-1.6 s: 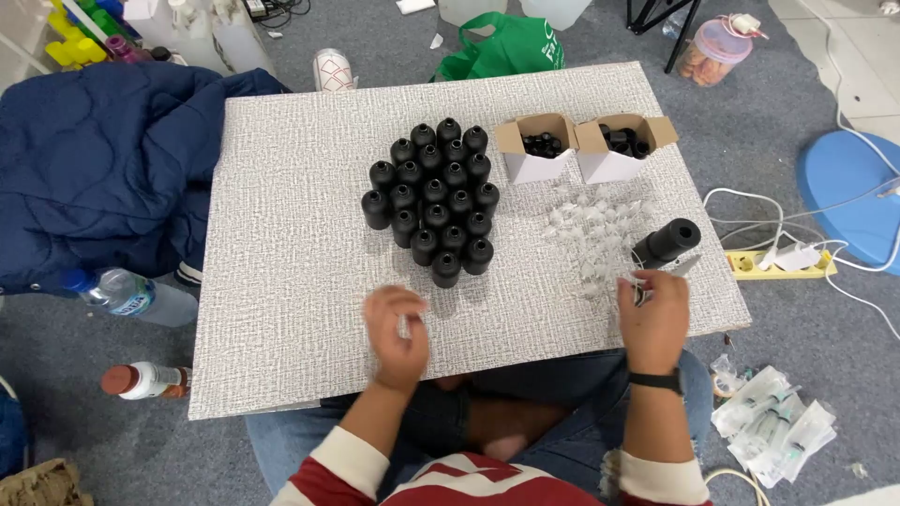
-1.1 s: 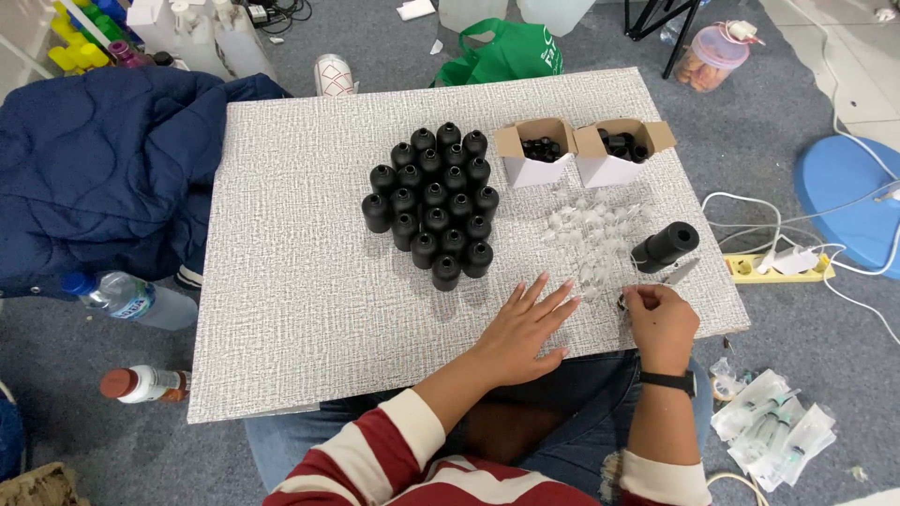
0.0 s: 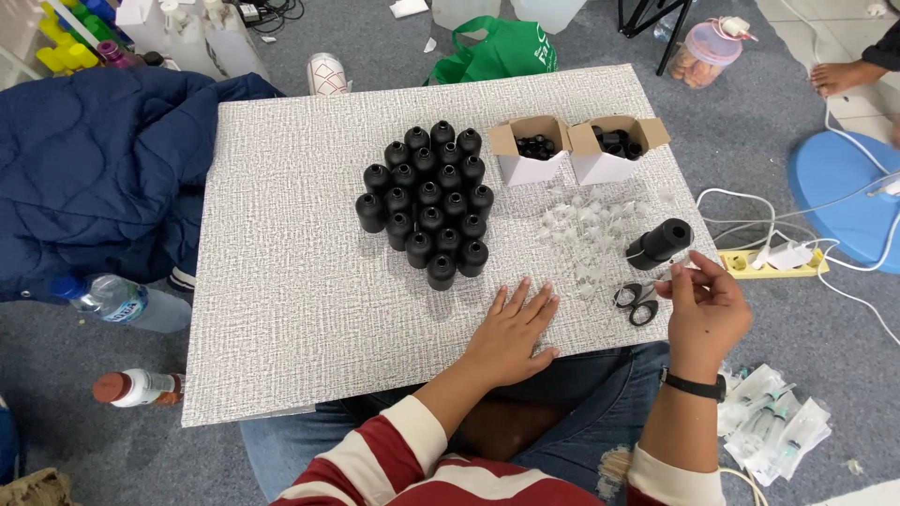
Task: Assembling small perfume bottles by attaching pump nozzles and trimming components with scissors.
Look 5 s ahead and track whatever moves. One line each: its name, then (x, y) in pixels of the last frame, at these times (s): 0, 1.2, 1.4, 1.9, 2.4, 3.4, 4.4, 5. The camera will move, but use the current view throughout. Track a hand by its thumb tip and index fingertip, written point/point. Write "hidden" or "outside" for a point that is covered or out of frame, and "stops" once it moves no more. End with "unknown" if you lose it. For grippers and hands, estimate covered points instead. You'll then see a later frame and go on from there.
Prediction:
black-handled scissors: (650, 292) (650, 292) (650, 292) (650, 292) (654, 293) (714, 281) (461, 330) (489, 333)
clear pump nozzle with dip tube: (679, 259) (408, 297) (401, 278) (353, 315) (346, 318) (370, 299) (380, 270) (395, 268)
left hand: (552, 351)/(553, 297) (451, 310)/(456, 305) (448, 309)/(447, 303) (454, 321)/(456, 314) (446, 319)/(448, 314) (410, 305)/(423, 295) (455, 328)/(473, 337) (480, 318)/(496, 341)
right hand: (677, 270)/(689, 258) (503, 343)/(502, 331) (493, 352)/(488, 337) (630, 288)/(634, 283) (646, 311)/(658, 310) (750, 283)/(762, 283) (498, 352)/(483, 337) (482, 378)/(454, 313)

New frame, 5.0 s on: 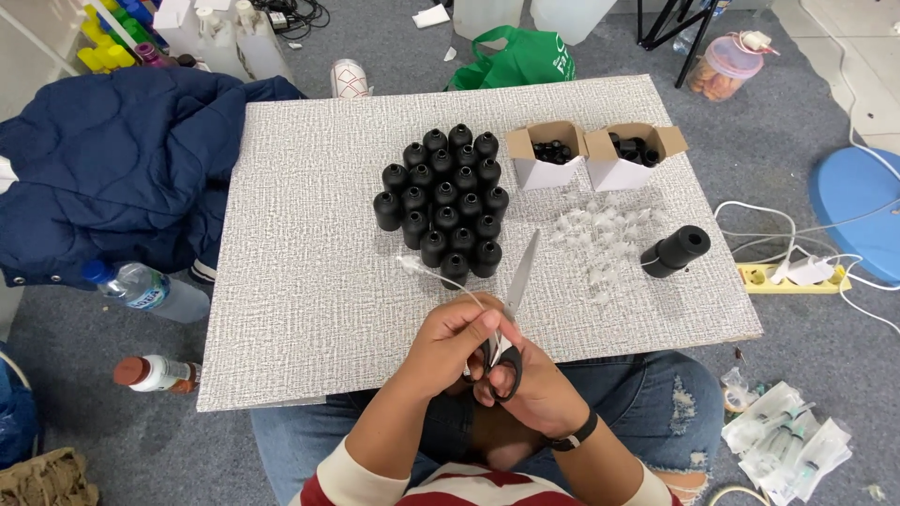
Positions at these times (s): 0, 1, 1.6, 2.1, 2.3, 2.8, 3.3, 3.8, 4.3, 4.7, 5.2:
black-handled scissors: (509, 315) (541, 271) (537, 267) (535, 278) (536, 280) (541, 280) (565, 286) (554, 288) (504, 293) (474, 303) (470, 306)
clear pump nozzle with dip tube: (413, 264) (350, 308) (329, 322) (334, 269) (343, 253) (341, 259) (358, 245) (360, 242) (356, 246) (349, 257) (347, 262)
left hand: (495, 315)/(510, 339) (459, 274)/(459, 258) (457, 278)/(456, 263) (465, 284)/(465, 269) (468, 284)/(465, 269) (485, 289)/(480, 278) (491, 297)/(483, 285) (488, 298)/(478, 287) (466, 280)/(456, 278) (464, 284)/(458, 280) (480, 291)/(469, 286)
right hand: (496, 374)/(469, 311) (500, 281)/(506, 276) (511, 275)/(515, 269) (498, 272)/(517, 273) (498, 270)/(521, 273) (493, 277)/(513, 275) (516, 278)/(530, 279) (513, 286)/(525, 286) (499, 338)/(476, 318) (477, 364)/(462, 334) (468, 359)/(463, 354)

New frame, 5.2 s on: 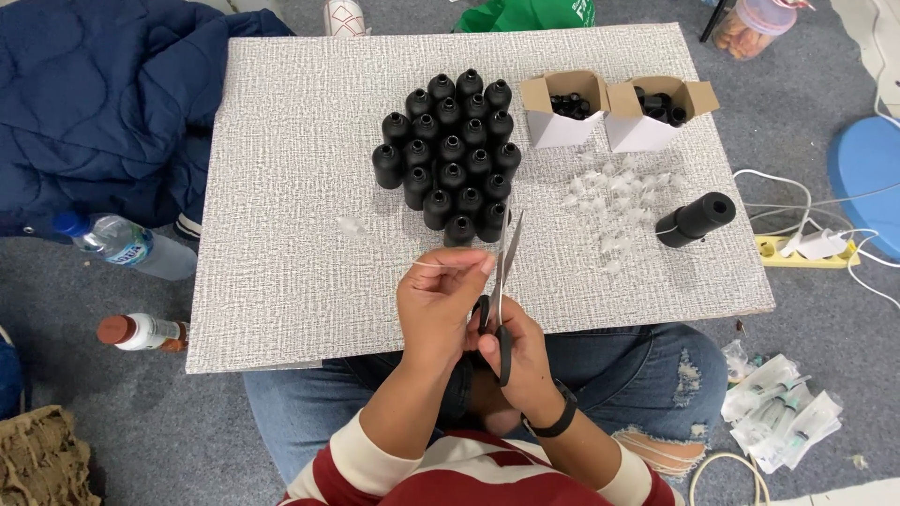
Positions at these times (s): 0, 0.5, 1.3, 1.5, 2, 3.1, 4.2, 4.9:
black-handled scissors: (501, 288) (510, 287) (619, 295) (636, 291) (616, 284) (508, 287) (511, 296) (514, 301)
clear pump nozzle with dip tube: (352, 226) (357, 223) (467, 248) (486, 277) (467, 365) (484, 378) (510, 401) (506, 404)
left hand: (496, 264)/(484, 257) (493, 262)/(481, 253) (499, 278)/(493, 258) (472, 271)/(472, 297) (500, 288)/(497, 281) (491, 265)/(488, 273) (501, 275)/(495, 285) (505, 282)/(495, 293)
right hand: (480, 336)/(472, 328) (486, 333)/(478, 322) (520, 277)/(551, 281) (536, 277)/(568, 281) (518, 283)/(544, 286) (482, 333)/(483, 319) (473, 344)/(496, 331) (477, 351)/(499, 334)

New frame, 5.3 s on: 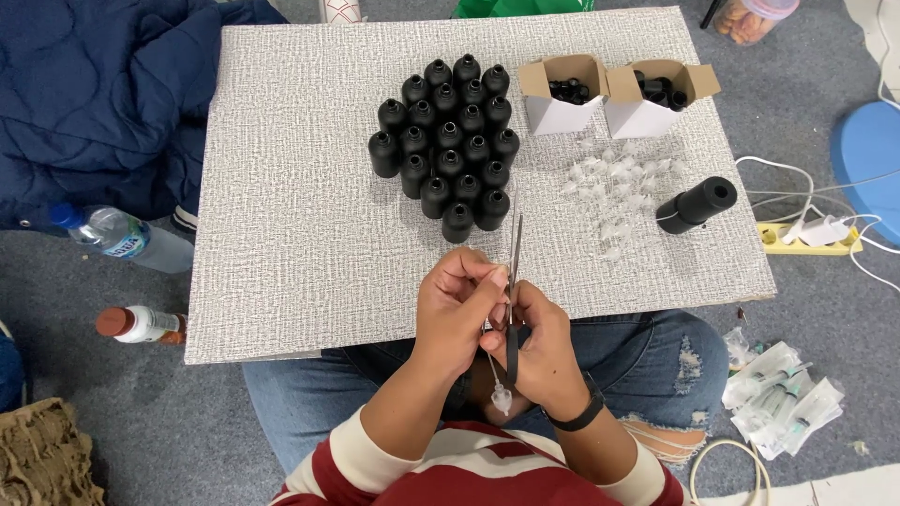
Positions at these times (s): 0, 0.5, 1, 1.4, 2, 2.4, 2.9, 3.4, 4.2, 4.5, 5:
black-handled scissors: (512, 291) (514, 285) (512, 284) (513, 285) (511, 285) (509, 286) (508, 287) (509, 287) (524, 256) stops
clear pump nozzle with dip tube: (501, 395) (507, 395) (513, 395) (512, 397) (510, 399) (506, 400) (508, 399) (503, 398) (513, 353) (514, 348) (511, 345)
left hand: (503, 274)/(492, 281) (502, 270)/(494, 271) (502, 266)/(503, 260) (505, 267)/(504, 264) (503, 271)/(502, 271) (502, 271)/(500, 270) (501, 273)/(497, 270) (500, 273)/(499, 268) (519, 248)/(521, 240) (522, 243)/(523, 235) (517, 240)/(520, 233)
right hand: (477, 335)/(499, 324) (481, 327)/(502, 321) (478, 325)/(501, 318) (482, 323)/(500, 314) (476, 330)/(500, 313) (474, 330)/(497, 310) (472, 331)/(497, 320) (475, 324)/(496, 321) (505, 273)/(511, 300) stops

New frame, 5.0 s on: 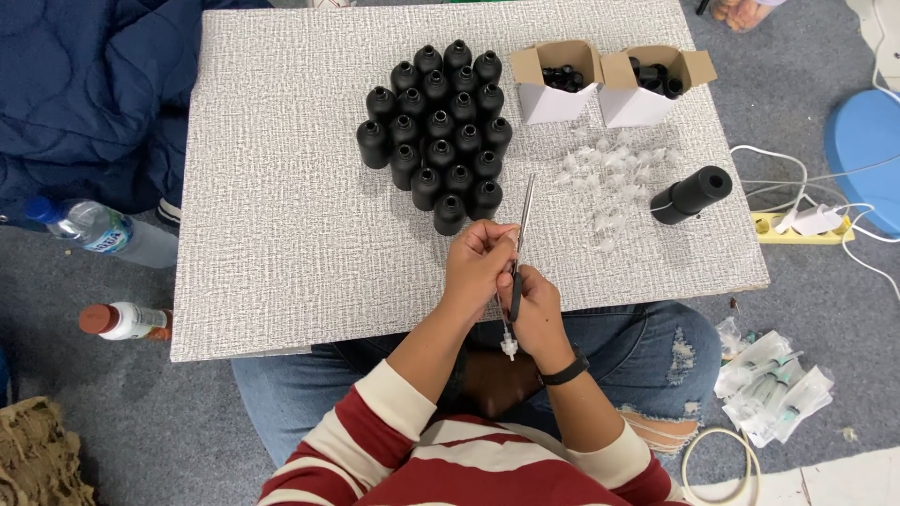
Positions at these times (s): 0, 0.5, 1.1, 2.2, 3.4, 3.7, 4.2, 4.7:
black-handled scissors: (519, 249) (559, 250) (547, 238) (631, 284) stops
clear pump nozzle with dip tube: (508, 343) (490, 393) (478, 381) (482, 329) (575, 269) (576, 270) (659, 223) (628, 270)
black perfume bottle: (449, 214) (449, 214) (449, 214) (449, 214) (451, 221) (456, 233) (424, 244) (424, 258)
left hand: (513, 237)/(516, 230) (505, 253)/(510, 247) (469, 246)/(476, 236) (439, 231)/(441, 231) (468, 234)/(443, 199) (471, 248)/(439, 222) (441, 267)/(432, 213) (442, 288)/(427, 231)
right hand: (498, 269)/(503, 299) (528, 297)/(526, 281) (533, 283)/(549, 255) (548, 282)/(535, 264) (576, 273)/(579, 256) (583, 271)/(577, 257) (680, 238)/(706, 231) (648, 283)/(676, 289)

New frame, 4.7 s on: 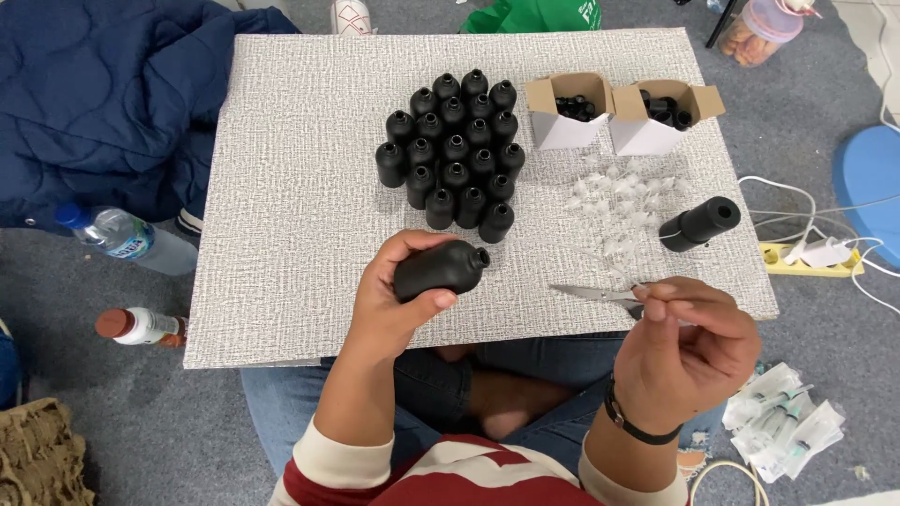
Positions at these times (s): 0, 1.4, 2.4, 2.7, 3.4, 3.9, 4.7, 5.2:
clear pump nozzle with dip tube: (636, 288) (526, 281) (538, 287) (522, 296) (510, 297) (505, 301) (508, 289) (502, 278)
black perfume bottle: (439, 271) (448, 287) (450, 292) (454, 297) (455, 300) (457, 306) (468, 309) (475, 310)
left hand: (454, 301)/(441, 245) (464, 317)/(463, 265) (464, 315)/(461, 269) (468, 324)/(467, 276) (465, 311)/(470, 278) (463, 305)/(474, 289) (479, 299)/(489, 282) (488, 273)/(505, 273)
right hand: (655, 302)/(683, 308) (549, 297)/(547, 289) (531, 300)/(538, 266) (518, 305)/(528, 291) (522, 294)/(517, 291) (513, 299)/(506, 293) (509, 289)/(506, 274) (497, 287)/(494, 268)

